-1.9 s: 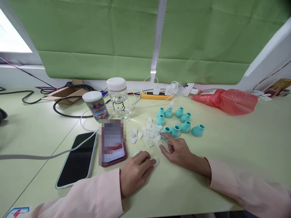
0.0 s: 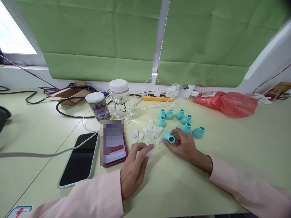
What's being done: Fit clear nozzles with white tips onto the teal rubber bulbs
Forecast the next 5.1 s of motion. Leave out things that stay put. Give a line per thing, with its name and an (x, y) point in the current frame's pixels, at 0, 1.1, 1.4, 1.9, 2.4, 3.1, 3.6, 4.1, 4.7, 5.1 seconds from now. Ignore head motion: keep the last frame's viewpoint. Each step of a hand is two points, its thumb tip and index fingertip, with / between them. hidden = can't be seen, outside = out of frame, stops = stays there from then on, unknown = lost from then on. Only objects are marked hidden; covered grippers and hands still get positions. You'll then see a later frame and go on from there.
teal rubber bulb: (168, 137) (169, 163) (168, 163) (164, 160) (163, 160) (162, 163) (137, 168) (138, 164) stops
clear plastic nozzle: (151, 152) (151, 158) (151, 158) (148, 157) (150, 160) (147, 155) (144, 157) (148, 156) (150, 160) (148, 158)
white cone tip: hidden hidden hidden hidden hidden hidden hidden (161, 145) (157, 156) (154, 154)
left hand: (146, 159)/(154, 148) (154, 159)/(151, 154) (155, 161)/(151, 155) (153, 161)/(150, 154) (153, 165)/(153, 158) (152, 163)/(153, 158) (145, 162)/(146, 161) (152, 161)/(151, 161) (154, 163)/(153, 166) (152, 162)/(152, 164)
right hand: (166, 139)/(171, 135) (161, 165)/(162, 157) (161, 165)/(161, 157) (155, 171)/(157, 156) (161, 176)/(154, 160) (159, 179)/(154, 162) (162, 139)/(160, 133) (164, 147)/(161, 145) (162, 158)/(156, 154) (159, 156)/(154, 152)

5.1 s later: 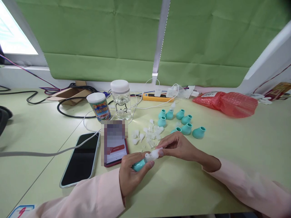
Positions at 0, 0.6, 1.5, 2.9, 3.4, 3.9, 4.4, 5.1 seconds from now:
teal rubber bulb: (139, 165) (140, 167) (142, 167) (146, 145) (146, 115) stops
clear plastic nozzle: (149, 157) (149, 159) (152, 163) (156, 133) (146, 108) stops
white cone tip: (155, 154) (157, 156) (159, 163) (164, 124) (147, 105) stops
left hand: (153, 162)/(153, 163) (155, 162)/(147, 177) (158, 170)/(151, 179) unknown
right hand: (160, 156)/(154, 152) (162, 158)/(156, 153) (164, 169)/(165, 170) (159, 128)/(160, 136) (145, 104)/(150, 109) (144, 102)/(153, 108) (158, 117)/(160, 123) (153, 148)/(150, 143)

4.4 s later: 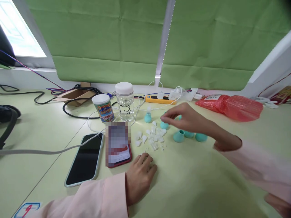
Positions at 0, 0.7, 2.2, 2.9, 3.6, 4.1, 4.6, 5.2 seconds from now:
clear plastic nozzle: hidden (154, 145) (153, 162) stops
left hand: (151, 168)/(157, 169) (155, 174)/(160, 170) (155, 165)/(154, 160) (158, 163)/(156, 158) (158, 162)/(157, 158) (158, 163)/(156, 159) stops
right hand: (162, 119)/(163, 125) (156, 150)/(153, 145) (160, 159)/(159, 159) (160, 165)/(155, 157) (159, 163)/(153, 156) (158, 163)/(155, 156) (158, 164)/(155, 159) (157, 165)/(154, 159)

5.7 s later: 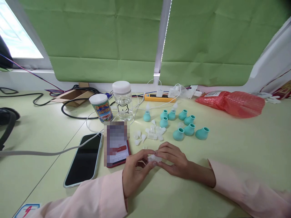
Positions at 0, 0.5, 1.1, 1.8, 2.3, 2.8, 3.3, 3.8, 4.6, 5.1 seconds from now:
teal rubber bulb: (179, 134) (178, 135) (178, 136) (167, 151) (167, 157) (166, 159) (164, 161) (150, 172) (142, 172) (142, 166)
clear plastic nozzle: (154, 158) (155, 160) (150, 153) (152, 158) (152, 159) (154, 163) (149, 159) (146, 160) (151, 163) (151, 159)
white cone tip: (144, 149) (144, 149) (144, 149) (144, 149) (144, 149) (144, 149) (144, 149) (144, 149) (144, 149) (158, 146)
left hand: (156, 161)/(155, 154) (154, 161)/(154, 159) (152, 158)/(151, 150) (156, 162)/(155, 157) (156, 163)/(156, 162) (154, 166)/(160, 161) (155, 164)/(155, 157) (150, 164)/(152, 158) (152, 167)/(154, 170) (152, 160)/(154, 166)
right hand: (157, 162)/(154, 157) (165, 143)/(162, 136) (180, 137)/(180, 134) (171, 158)/(162, 151) (166, 157)/(160, 155) (166, 166)/(163, 163) (161, 179)/(154, 160) (162, 149)/(160, 146) (146, 156)/(139, 147) (157, 149)/(154, 145)

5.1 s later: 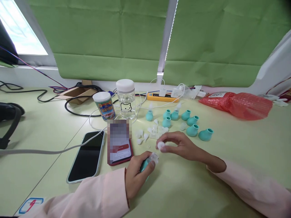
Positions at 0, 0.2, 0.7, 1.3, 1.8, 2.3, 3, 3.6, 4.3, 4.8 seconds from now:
teal rubber bulb: (145, 165) (144, 165) (145, 166) (145, 167) (144, 167) (155, 164) (179, 128) stops
clear plastic nozzle: (153, 159) (153, 158) (154, 160) (154, 161) (152, 160) (163, 156) (182, 121) stops
clear plastic nozzle: (155, 136) (155, 136) (155, 136) (155, 136) (155, 136) (155, 136) (155, 136) (155, 136) (155, 148) (156, 157)
white cone tip: (161, 145) (163, 153) (161, 156) (160, 155) (158, 155) (169, 150) (184, 118) stops
left hand: (155, 160)/(156, 165) (156, 160)/(157, 165) (158, 163)/(159, 165) (160, 163)/(162, 166) (161, 161)/(163, 166) (156, 163)/(158, 150) (152, 160)/(159, 158) (152, 162)/(160, 159) (153, 156)/(154, 151) (156, 158)/(155, 157)
right hand: (160, 149)/(157, 145) (163, 161)/(161, 152) (164, 165)/(156, 156) (159, 162)/(156, 158) (156, 162)/(156, 159) (165, 154)/(164, 151) (182, 114)/(184, 120) (163, 138)/(160, 131) (155, 146)/(153, 140) (161, 163)/(157, 151)

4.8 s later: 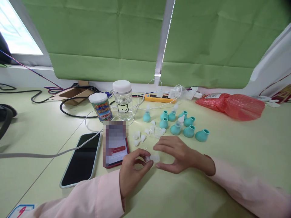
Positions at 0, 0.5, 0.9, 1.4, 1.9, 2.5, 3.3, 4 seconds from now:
left hand: (152, 160)/(152, 159) (152, 162)/(153, 157) (153, 161)/(152, 153) (153, 162)/(153, 156) (152, 161)/(153, 157) (151, 160)/(151, 157) (153, 162)/(153, 161) (152, 160)/(153, 158)
right hand: (157, 165)/(153, 153) (166, 148)/(165, 153) (160, 155)/(158, 156) (157, 160)/(154, 160) (158, 162)/(153, 160) (153, 157)/(152, 159) (153, 161)/(152, 161) (152, 158)/(152, 161)

